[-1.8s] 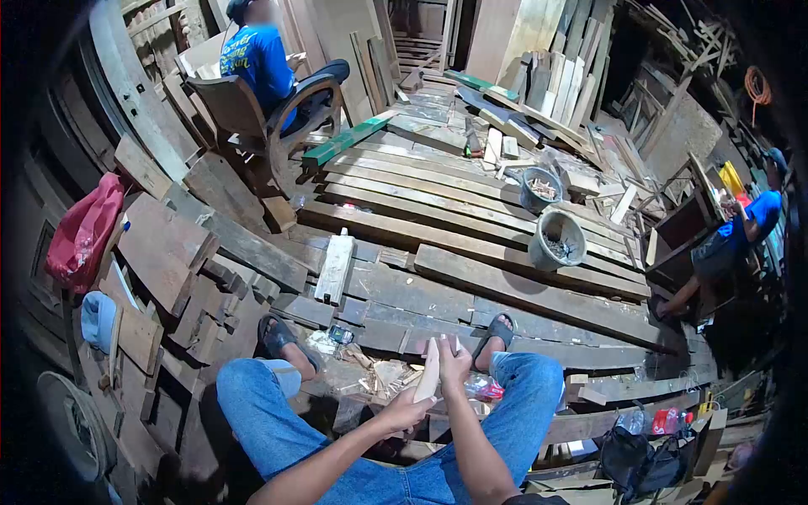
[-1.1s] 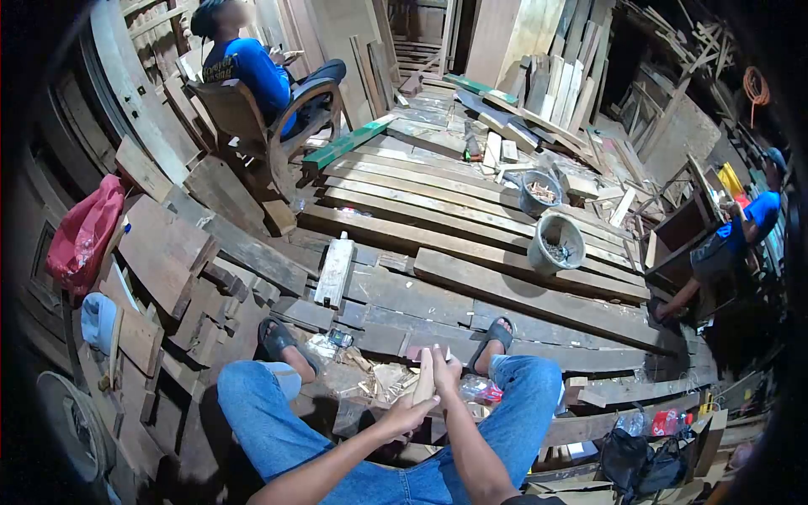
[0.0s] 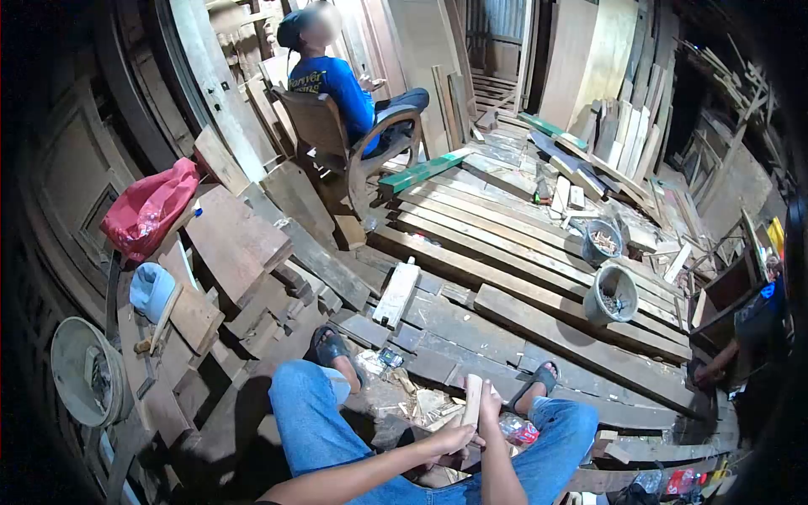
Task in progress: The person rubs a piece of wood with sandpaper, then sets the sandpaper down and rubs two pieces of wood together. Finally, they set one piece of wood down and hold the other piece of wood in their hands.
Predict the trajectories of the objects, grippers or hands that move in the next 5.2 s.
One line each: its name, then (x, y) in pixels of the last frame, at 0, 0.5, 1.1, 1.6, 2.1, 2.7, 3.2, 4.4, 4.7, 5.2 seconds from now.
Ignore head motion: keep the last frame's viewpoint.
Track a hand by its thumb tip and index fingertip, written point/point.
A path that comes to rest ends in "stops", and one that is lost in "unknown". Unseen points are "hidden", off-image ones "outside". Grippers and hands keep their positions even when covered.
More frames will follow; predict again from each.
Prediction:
pale curved piece of wood: (471, 410) (472, 408) (417, 364) (423, 371) (429, 368) (425, 372) (421, 382) (408, 398) stops
reddish-brown sandpaper: (487, 390) (496, 384) (511, 382) (481, 393) (473, 394) (465, 400) (467, 403) (463, 411) stops
left hand: (476, 428)/(479, 421) (475, 426)/(474, 420) (423, 373)/(426, 390) (426, 372)/(438, 377) (432, 379)/(435, 372) (428, 377)/(432, 372) (408, 359)/(430, 380) (398, 355)/(410, 365) (387, 352)/(407, 360) (386, 351)/(408, 362)
right hand: (488, 380)/(474, 386) (499, 375)/(487, 381) (519, 379)/(520, 381) (485, 389)/(489, 388) (476, 389)/(480, 389) (468, 397)/(471, 397) (468, 400)/(468, 399) (465, 406)/(466, 402) stops

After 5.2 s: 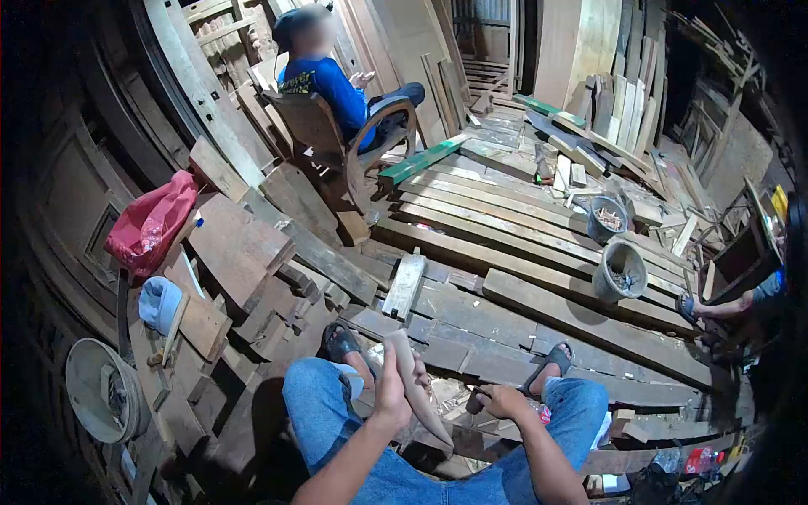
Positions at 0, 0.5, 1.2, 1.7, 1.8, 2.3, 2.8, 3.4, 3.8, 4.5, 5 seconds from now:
pale curved piece of wood: (413, 391) (415, 390) (418, 396) (420, 393) (422, 395) (421, 387) (429, 388) (440, 373) (431, 377) (462, 394) (471, 393)
reddish-brown sandpaper: (477, 400) (478, 402) (479, 405) (482, 389) (475, 382) (486, 370) (475, 383) (481, 375) (506, 361) (484, 371) (480, 384)
left hand: (392, 343)/(415, 352) (375, 342)/(403, 361) (396, 355)/(405, 360) (392, 349)/(396, 364) (396, 347)/(399, 364) (404, 348)/(411, 366) (415, 350)/(410, 369) (449, 375)/(446, 362) (435, 372)/(428, 356) (461, 382)/(463, 376) (482, 399)/(481, 380)
right hand: (478, 397)/(480, 394) (476, 397)/(480, 396) (476, 399)/(481, 396) (472, 398)/(485, 393) (475, 397)/(486, 389) (479, 370)/(479, 376) (461, 391)/(463, 388) (468, 380)/(467, 376) (499, 362)/(505, 349) (491, 367)/(478, 369) (492, 368)/(466, 371)

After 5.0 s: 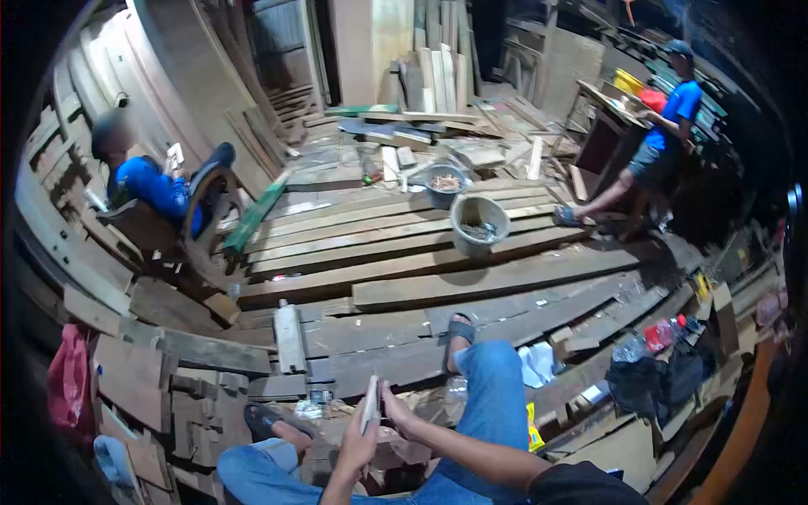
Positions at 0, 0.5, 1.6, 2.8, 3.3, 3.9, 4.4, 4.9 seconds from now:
pale curved piece of wood: (367, 414) (384, 416) (398, 417) (399, 414) (400, 411) (396, 406) (414, 415) (388, 408)
reddish-brown sandpaper: (383, 398) (400, 395) (404, 392) (392, 399) (406, 394) (401, 398) (406, 381) (404, 387)
left hand: (378, 415)/(371, 398) (397, 421)/(385, 403) (403, 426)/(389, 404) (402, 425)/(395, 402) (408, 429)/(403, 418) (397, 417)/(387, 395) (417, 430)/(401, 401) (388, 423)/(379, 392)
right hand: (382, 380)/(365, 393) (418, 363)/(388, 375) (425, 361)/(391, 372) (421, 376)/(383, 387) (429, 367)/(384, 372) (426, 365)/(379, 377) (431, 353)/(394, 352) (429, 353)/(383, 362)

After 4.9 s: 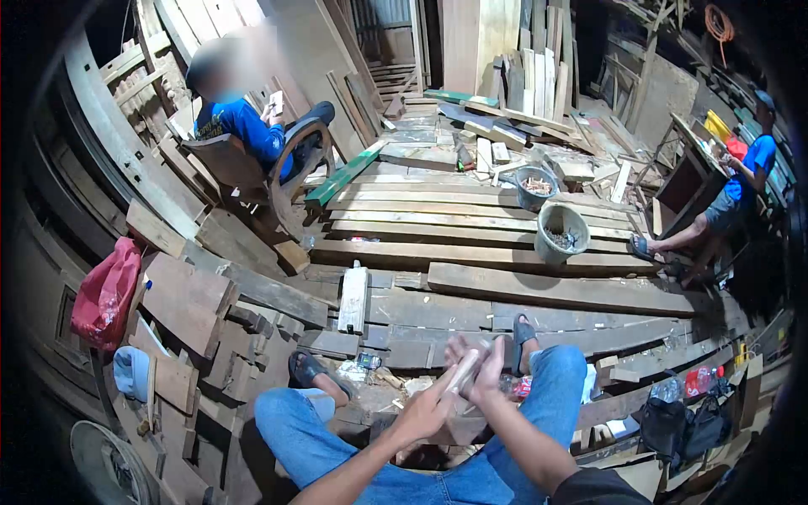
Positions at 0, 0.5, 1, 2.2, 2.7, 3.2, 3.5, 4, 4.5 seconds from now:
pale curved piece of wood: (456, 380) (441, 381) (449, 391) (455, 388) (461, 390) (466, 389) (457, 387) (471, 390) (459, 388)
reddish-brown sandpaper: (472, 365) (450, 376) (463, 373) (463, 372) (465, 385) (478, 377) (466, 382) (479, 369) (467, 380)
left hand: (452, 394)/(452, 363) (445, 398)/(439, 367) (448, 411)/(443, 375) (460, 402)/(454, 369) (469, 403)/(465, 368) (460, 423)/(464, 379) (451, 417)/(452, 375) (460, 419)/(463, 381) (459, 409)/(456, 377)
right hand: (506, 337)/(460, 336) (482, 347)/(438, 350) (483, 340)/(456, 348) (482, 345)/(451, 343) (483, 363)/(457, 360) (513, 351)/(465, 348) (499, 356)/(450, 355) (513, 346)/(468, 338) (501, 353)/(455, 351)

